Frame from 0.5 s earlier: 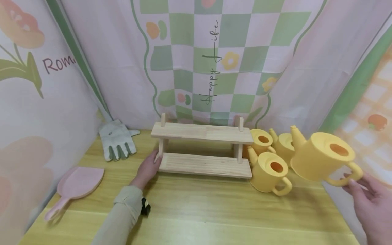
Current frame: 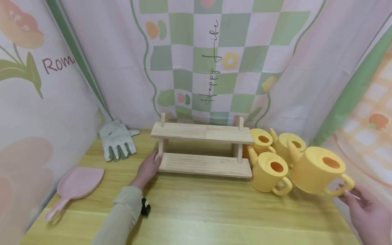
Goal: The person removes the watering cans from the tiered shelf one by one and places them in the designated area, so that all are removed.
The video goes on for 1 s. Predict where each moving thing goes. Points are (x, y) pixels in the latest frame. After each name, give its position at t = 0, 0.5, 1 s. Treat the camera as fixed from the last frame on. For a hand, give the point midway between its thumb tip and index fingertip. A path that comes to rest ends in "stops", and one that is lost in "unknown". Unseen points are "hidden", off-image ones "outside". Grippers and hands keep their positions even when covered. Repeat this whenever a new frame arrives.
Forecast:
yellow watering can: (316, 171) (309, 178) (305, 179)
right hand: (352, 185) (339, 190) (331, 194)

